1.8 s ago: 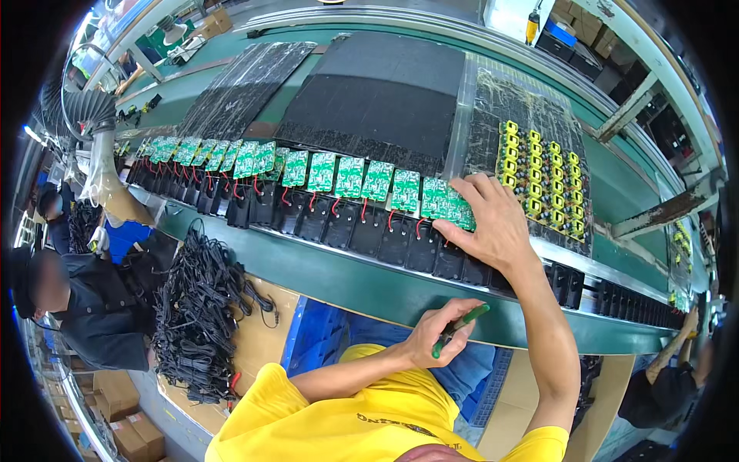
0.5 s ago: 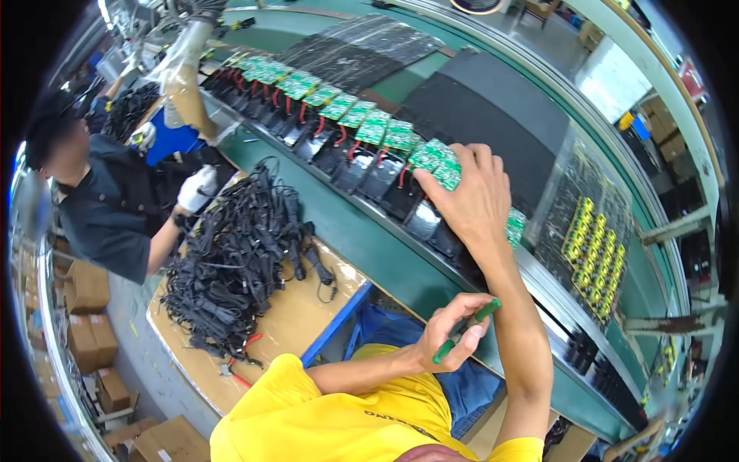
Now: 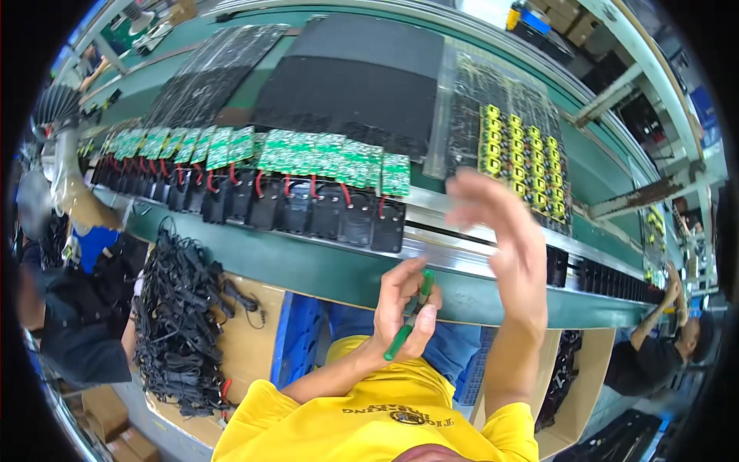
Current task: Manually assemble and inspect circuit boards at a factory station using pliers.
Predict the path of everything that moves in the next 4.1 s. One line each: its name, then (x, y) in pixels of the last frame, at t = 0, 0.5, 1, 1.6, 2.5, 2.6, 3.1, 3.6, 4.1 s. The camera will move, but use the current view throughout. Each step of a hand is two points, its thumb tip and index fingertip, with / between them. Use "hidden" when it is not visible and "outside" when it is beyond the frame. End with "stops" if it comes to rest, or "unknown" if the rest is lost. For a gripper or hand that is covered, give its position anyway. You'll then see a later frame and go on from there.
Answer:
green-handled pliers: (411, 314) (572, 348) (634, 299) (622, 298) (590, 347) (582, 357) (575, 297) (562, 268) (557, 287)
circuit board with yellow transformer: (539, 202) (539, 202) (539, 202) (539, 202) (511, 185) (517, 191) (562, 266) (548, 249) (517, 246)
black plastic housing: (555, 267) (555, 267) (555, 267) (524, 263) (502, 252) stops
black plastic housing: (557, 267) (557, 267) (557, 267) (535, 268) (497, 247) stops
black plastic housing: hidden (581, 273) (581, 273) (546, 273) (523, 250) stops
black plastic housing: hidden (591, 276) (591, 276) (560, 275) (537, 259) stops
left hand: (431, 308)/(417, 253) (535, 365)/(568, 315) (423, 209)/(455, 181) (362, 210)/(396, 176) (493, 191)/(495, 175) (500, 192)/(503, 177) (529, 282)/(541, 250) (513, 252)/(559, 201) (506, 264)/(517, 250)
right hand: (470, 251)/(462, 173) (569, 352)/(589, 328) (632, 289)/(633, 295) (617, 291)/(625, 285) (600, 334)/(601, 320) (590, 337)/(597, 324) (540, 285)/(564, 263) (536, 254)/(546, 238) (526, 278)/(531, 268)

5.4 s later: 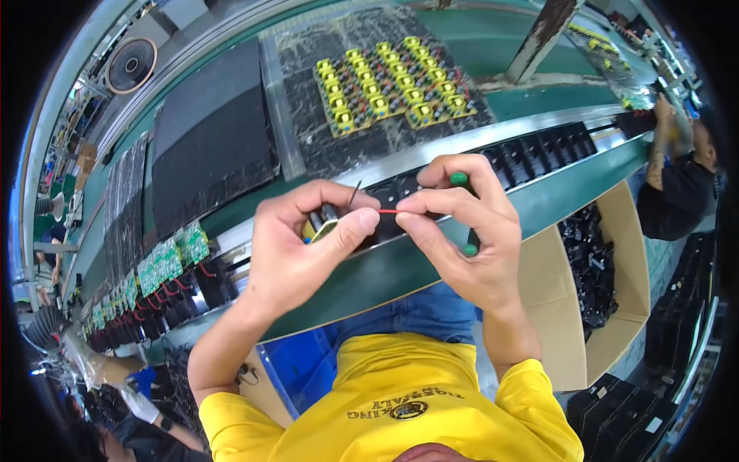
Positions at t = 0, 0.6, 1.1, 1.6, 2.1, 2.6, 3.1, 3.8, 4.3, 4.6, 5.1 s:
green-handled pliers: (466, 214) (407, 245) (408, 244) (409, 244) (407, 239) (375, 176) (352, 197) (413, 240) (413, 241) (413, 240) (382, 177)
circuit board with yellow transformer: (322, 224) (306, 208) (311, 210) (313, 212) (314, 219) (314, 221) (313, 223) (324, 218) (330, 217) (340, 215) hidden
left hand: (370, 222)/(369, 217) (328, 209)/(323, 207) (330, 211)/(326, 207) (330, 210)/(325, 207) (330, 220)/(332, 214) (325, 220)/(331, 218) (328, 217)/(332, 216) (342, 210)/(340, 210) (342, 208)/(342, 210) (348, 208)/(347, 207) (346, 216)/(345, 213)
right hand: (398, 227)/(395, 203) (378, 245)/(375, 229) (377, 245)/(377, 230) (378, 244)/(377, 230) (370, 244)/(367, 212) (396, 111)/(351, 128) (356, 125)/(330, 151) (382, 242)/(381, 231) (383, 243)/(381, 231) (384, 244)/(380, 229) (399, 118)/(353, 128)

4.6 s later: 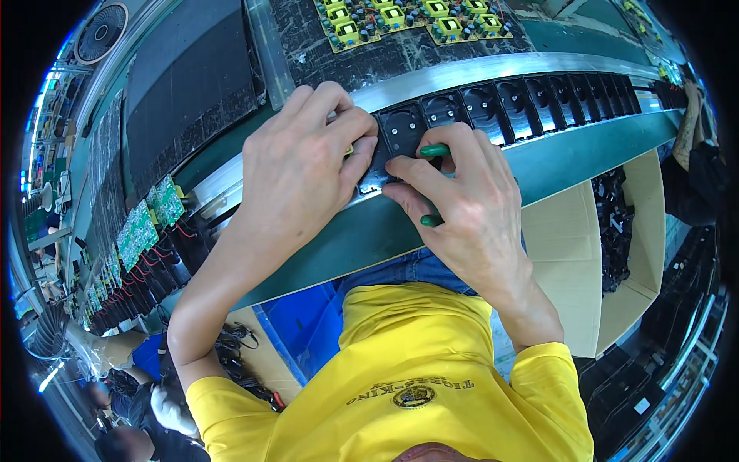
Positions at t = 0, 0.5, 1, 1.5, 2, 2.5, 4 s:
green-handled pliers: (441, 182) (415, 93) (378, 93) (461, 175) (420, 186) (444, 208) (594, 159)
circuit board with yellow transformer: (346, 150) hidden hidden hidden (329, 69) (188, 173) (194, 175)
circuit board with yellow transformer: (454, 29) (454, 29) (454, 29) (454, 29) (454, 29) (454, 29) (487, 114)
black plastic housing: (373, 159) (383, 161) (383, 161) (383, 161) (296, 196) (220, 234) (225, 215)
left hand: (355, 139)/(355, 138) (352, 149)/(351, 146) (355, 149)/(356, 142) (347, 151)/(346, 144) (357, 122)/(379, 96) (217, 226)/(229, 212) (450, 140)/(521, 36)
right hand: (402, 185)/(398, 166) (448, 5)/(368, 21) (388, 20)/(343, 46) (385, 137)/(356, 101) (393, 194)/(390, 183) (396, 215)/(393, 188) (518, 152)/(539, 106)

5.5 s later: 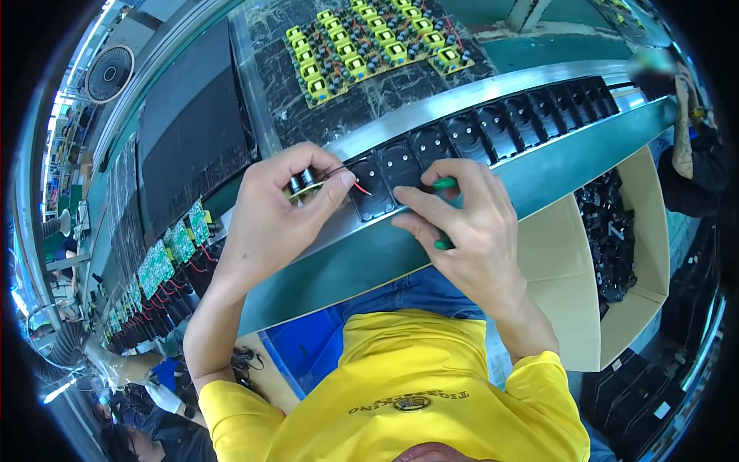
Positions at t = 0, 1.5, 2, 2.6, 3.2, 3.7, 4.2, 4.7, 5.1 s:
green-handled pliers: (448, 211) (431, 216) (431, 217) (398, 138) (363, 159) (476, 194) (435, 210) (436, 211) (431, 231)
circuit board with yellow transformer: (305, 186) (313, 185) (318, 190) hidden hidden (329, 186) (328, 184) (340, 188) hidden
left hand: (345, 184)/(338, 181) (336, 183)/(327, 180) (337, 183)/(331, 179) (335, 184)/(340, 183) (340, 184)/(343, 180) (343, 184)/(339, 183) (352, 175)/(351, 174) stops
right hand: (404, 214)/(407, 197) (395, 213)/(394, 200) (396, 213)/(394, 198) (422, 60)/(362, 87) (379, 76)/(339, 99) (431, 170)/(420, 119) (407, 211)/(401, 200) (404, 210)/(400, 202) (373, 205)/(369, 171)

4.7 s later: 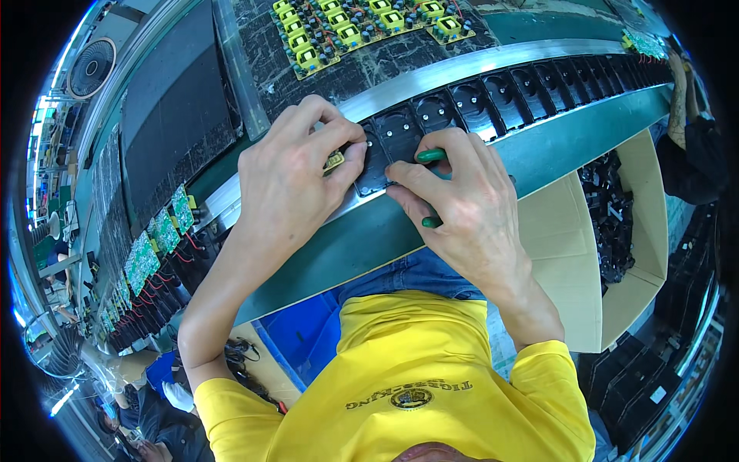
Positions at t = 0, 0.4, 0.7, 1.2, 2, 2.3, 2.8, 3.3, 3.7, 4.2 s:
green-handled pliers: (439, 185) (440, 205) (401, 93) (367, 94) (425, 184) (465, 194) (449, 208) (493, 211) (525, 202) (582, 165)
circuit board with yellow transformer: (334, 162) hidden hidden hidden (354, 104) (290, 105) (189, 202) stops
circuit board with yellow transformer: (453, 29) (453, 29) (453, 29) (453, 29) (453, 29) (453, 29) (453, 29) (453, 29) (448, 35) (533, 101)
black plastic housing: (369, 162) (376, 163) (376, 163) (376, 163) (367, 153) (355, 182) (232, 237) (226, 237) (221, 236) (214, 236)
left hand: (352, 144)/(350, 145) (348, 149)/(345, 149) (351, 151)/(350, 147) (358, 153)/(357, 145) (352, 90)/(354, 66) (339, 154)/(350, 123) (255, 245)/(246, 210) (295, 163)/(291, 121) (454, 43)/(440, 25) (529, 136)/(533, 35)
right hand: (404, 185)/(400, 176) (372, 178)/(368, 139) (438, 13)/(360, 45) (378, 23)/(338, 54) (403, 187)/(390, 173) (414, 204)/(400, 178) (401, 222)/(386, 190) (424, 224)/(420, 188) (469, 206)/(473, 172) (556, 148)/(548, 109)

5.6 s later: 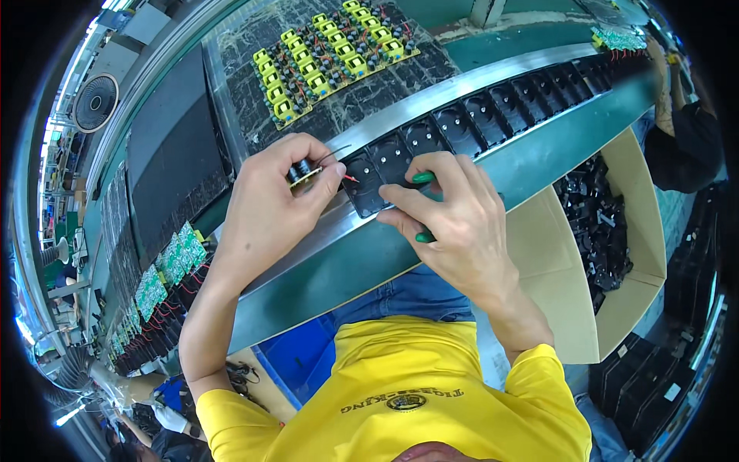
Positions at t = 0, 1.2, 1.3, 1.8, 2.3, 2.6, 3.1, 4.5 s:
green-handled pliers: (431, 204) (430, 231) (442, 180) (369, 132) (358, 160) (448, 150) (427, 203) (428, 202)
circuit board with yellow transformer: (304, 174) (312, 181) (307, 185) (319, 193) (321, 190) (327, 184) (326, 182) (335, 178)
left hand: (333, 175)/(324, 175) (330, 183)/(328, 177) (329, 187)/(329, 179) (333, 185)/(342, 179) (333, 183)/(340, 180) (337, 181)/(340, 178) (348, 171)/(346, 171) (348, 169)/(346, 171)
right hand: (396, 206)/(393, 193) (380, 210)/(374, 169) (368, 195)/(364, 147) (395, 53)/(349, 84) (362, 81)/(339, 105) (389, 149)/(369, 116) (396, 206)/(390, 194) (397, 206)/(391, 194)

